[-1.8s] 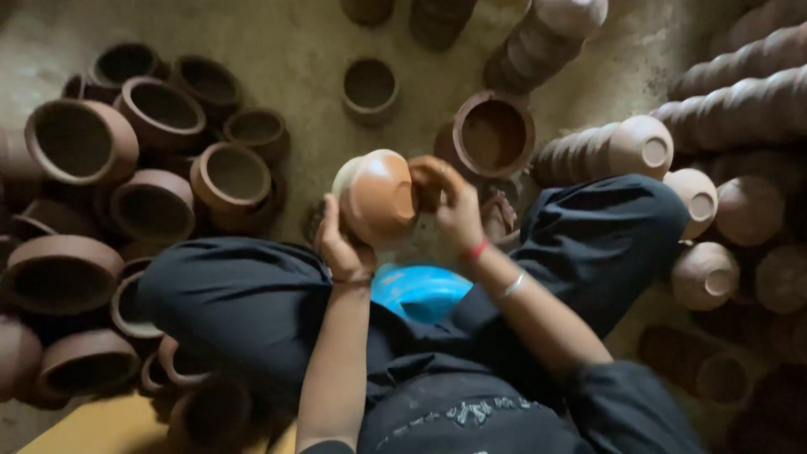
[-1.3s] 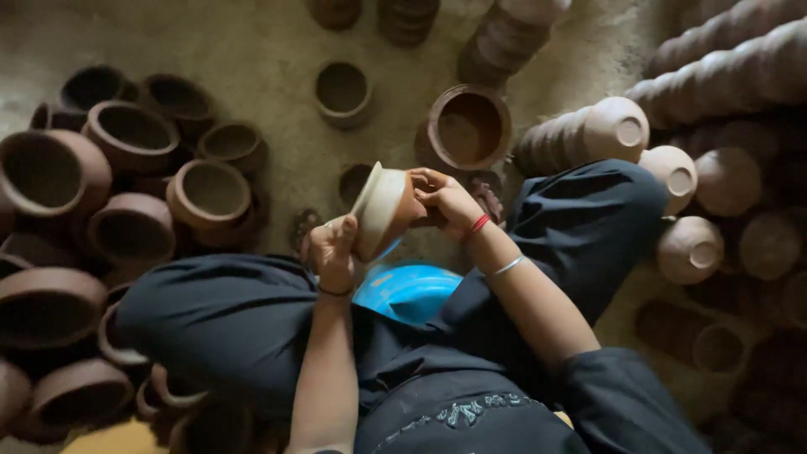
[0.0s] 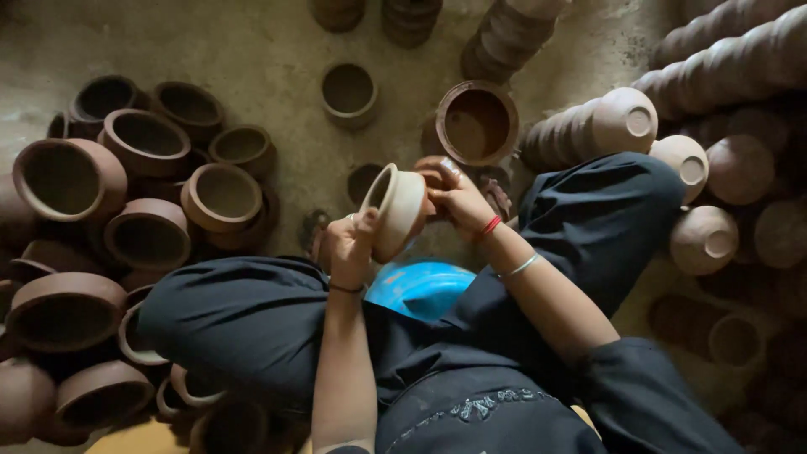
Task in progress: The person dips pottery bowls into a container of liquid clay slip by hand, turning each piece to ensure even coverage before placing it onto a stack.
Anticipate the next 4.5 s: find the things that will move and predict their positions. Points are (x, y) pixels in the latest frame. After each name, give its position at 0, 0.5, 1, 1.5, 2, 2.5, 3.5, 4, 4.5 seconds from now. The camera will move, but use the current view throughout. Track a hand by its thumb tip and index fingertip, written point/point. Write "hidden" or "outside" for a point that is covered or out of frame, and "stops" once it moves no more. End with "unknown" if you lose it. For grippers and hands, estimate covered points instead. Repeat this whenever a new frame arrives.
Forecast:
small clay bowl: (395, 212) (374, 201) (373, 179) (365, 183) (362, 184) (385, 185) (373, 195) (378, 186) (383, 189)
slip-soaked sponge: (431, 183) (382, 167) (401, 178) (399, 169) (389, 171) (406, 167) (427, 183) (458, 164) (436, 192)
left hand: (362, 208)/(367, 238) (322, 206)/(366, 201) (377, 212)/(390, 177) (386, 228)/(382, 180) (406, 230)/(379, 180) (423, 232)/(410, 185) (326, 196)/(353, 185) (360, 163)/(381, 160) (288, 124)/(246, 95)
right hand: (426, 194)/(419, 162) (385, 191)/(366, 170) (402, 199)/(385, 174) (409, 196)/(386, 175) (402, 194)/(376, 174) (411, 190)/(392, 168) (433, 196)/(418, 173) (466, 183)/(459, 142) (434, 190)/(432, 178)

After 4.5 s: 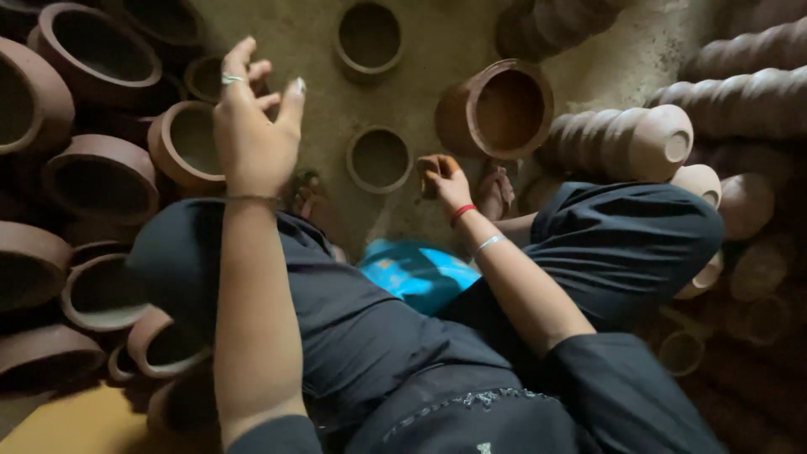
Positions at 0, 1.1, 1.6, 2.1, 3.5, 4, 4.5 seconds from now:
slip-soaked sponge: (430, 174) (412, 183) (405, 198) (484, 141) (536, 77) (512, 88) (526, 138)
left hand: (304, 70)/(258, 20) (277, 48)/(268, 27) (275, 47)/(276, 28) (389, 158)/(376, 148) unknown
right hand: (428, 171)/(428, 158) (421, 197)/(402, 187) (407, 210)/(392, 196) (491, 153)/(479, 131) (541, 90)/(540, 58) (516, 98)/(516, 70) (521, 146)/(522, 121)

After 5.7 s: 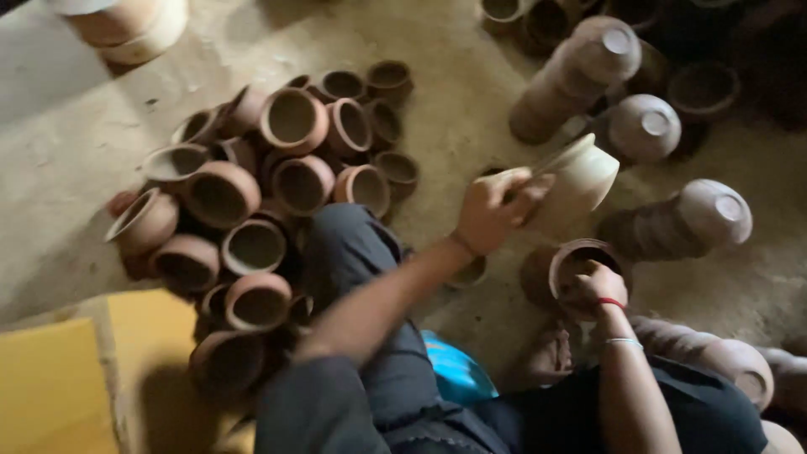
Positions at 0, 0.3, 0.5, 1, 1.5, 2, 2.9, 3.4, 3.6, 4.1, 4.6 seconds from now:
small clay bowl: (571, 184) (463, 257) (487, 268) (480, 280) (478, 268) (492, 294) (473, 285) (489, 286) (482, 274) (524, 298) (485, 286)
slip-soaked sponge: (579, 277) (576, 265) (534, 281) (503, 297) (526, 279) (543, 294) (495, 298) (531, 284) (503, 308) (553, 310) (574, 280)
left hand: (532, 190)/(530, 187) (432, 226)/(448, 226) (474, 247)/(480, 250) (451, 251)/(467, 247) (413, 248)/(442, 257) (439, 258)/(448, 285) (466, 244)/(474, 263) (471, 252)/(473, 271) (457, 238)/(471, 250) (508, 293)/(484, 303) (492, 280)/(494, 281)
right hand: (574, 274)/(583, 262) (569, 262)/(577, 247) (532, 284)/(534, 264) (504, 309)/(493, 287) (516, 295)/(511, 275) (538, 298)/(541, 268) (504, 308)/(501, 286) (525, 302)/(525, 277) (487, 322)/(482, 306) (541, 308)/(548, 274) (581, 284)/(583, 275)

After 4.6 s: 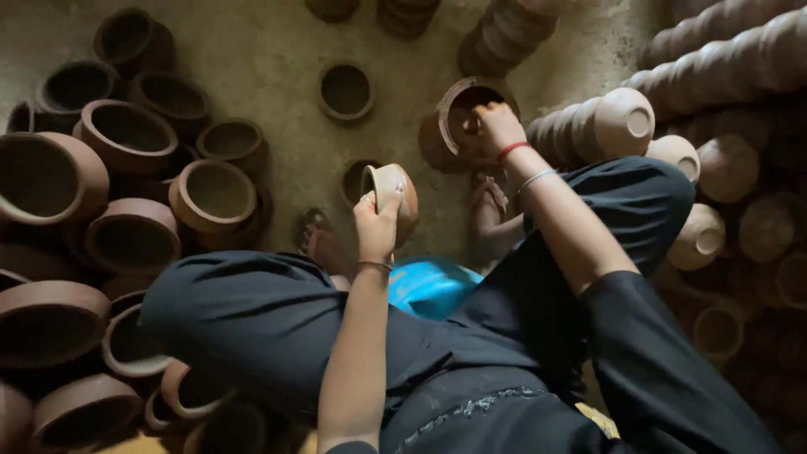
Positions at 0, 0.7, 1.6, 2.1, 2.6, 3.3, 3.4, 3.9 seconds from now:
small clay bowl: (391, 204) (407, 203) (400, 206) (391, 180) (396, 179) (401, 163) (387, 163) (399, 166)
slip-soaked sponge: (472, 127) (482, 116) (497, 99) (435, 199) (450, 205) (450, 154) (436, 152) (439, 156)
left hand: (395, 191)/(399, 189) (409, 189)/(413, 200) (395, 183)/(408, 188) (358, 176)/(388, 160) (332, 184)/(383, 160) (413, 213)/(404, 164) (417, 209)/(406, 168) (401, 201)/(412, 162)
right hand: (480, 127)/(476, 117) (486, 112)/(475, 105) (488, 110)/(495, 100) (434, 212)/(412, 192) (434, 224)/(418, 208) (444, 187)/(425, 168) (438, 184)/(415, 165) (441, 187)/(429, 167)

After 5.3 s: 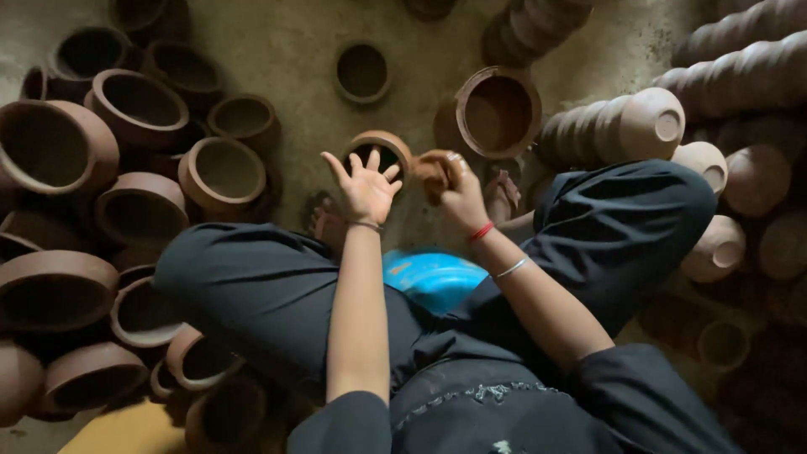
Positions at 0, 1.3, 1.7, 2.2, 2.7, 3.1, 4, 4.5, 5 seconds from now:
small clay bowl: (378, 159) (373, 175) (373, 175) (373, 175) (373, 175) (371, 175) (369, 175) (374, 176) (240, 46)
slip-soaked sponge: (431, 173) (368, 205) (408, 146) (379, 166) (413, 213) (436, 188) (533, 83) (509, 89) (495, 131)
left hand: (322, 160)/(354, 149) (275, 94)/(245, 75) (275, 88)/(247, 70) (272, 85)/(251, 69) (277, 85)/(257, 70) (305, 90)/(283, 82) (384, 218)/(380, 202) (401, 181)/(379, 188) (259, 84)/(252, 80)
right hand: (432, 184)/(425, 162) (386, 219)/(361, 208) (413, 161)/(393, 148) (383, 173)/(374, 163) (424, 219)/(409, 217) (356, 187)/(346, 177) (541, 96)/(534, 67) (523, 103)/(514, 70) (491, 141)/(487, 117)

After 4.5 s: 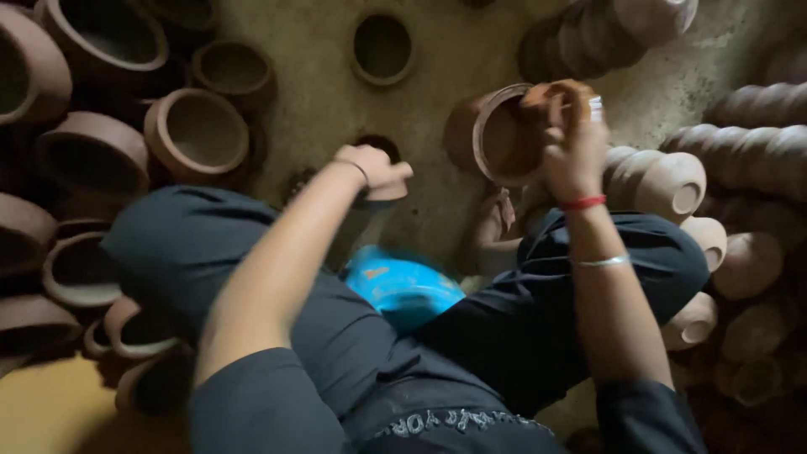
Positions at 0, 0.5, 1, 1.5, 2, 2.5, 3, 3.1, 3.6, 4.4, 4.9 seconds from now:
small clay bowl: (376, 168) outside outside outside stops
small clay bowl: (382, 48) (382, 48) (382, 48) (370, 53) (428, 78) (384, 164) (378, 161) (372, 169) (378, 172) (378, 183) (372, 179)
slip-soaked sponge: (545, 107) (515, 139) (510, 150) (518, 132) (514, 110) (431, 157) (430, 151) (407, 192) (423, 166) (421, 165) (389, 189)
left hand: (404, 173)/(379, 173) (268, 25)/(260, 17) outside (376, 88)/(369, 92) (352, 118)/(362, 134) (321, 138)/(337, 135) (317, 147)/(349, 137) (319, 150)/(348, 141) (332, 142)/(343, 149) (336, 140)/(358, 159) (346, 127)/(359, 158)
right hand: (556, 126)/(556, 88) (508, 148)/(511, 122) (499, 161)/(504, 133) (517, 135)/(508, 124) (503, 118)/(510, 102) (438, 164)/(428, 144) (429, 171)/(416, 147) (409, 203)/(393, 184) (416, 182)/(404, 158) (413, 171)/(408, 149) (398, 206)/(385, 186)

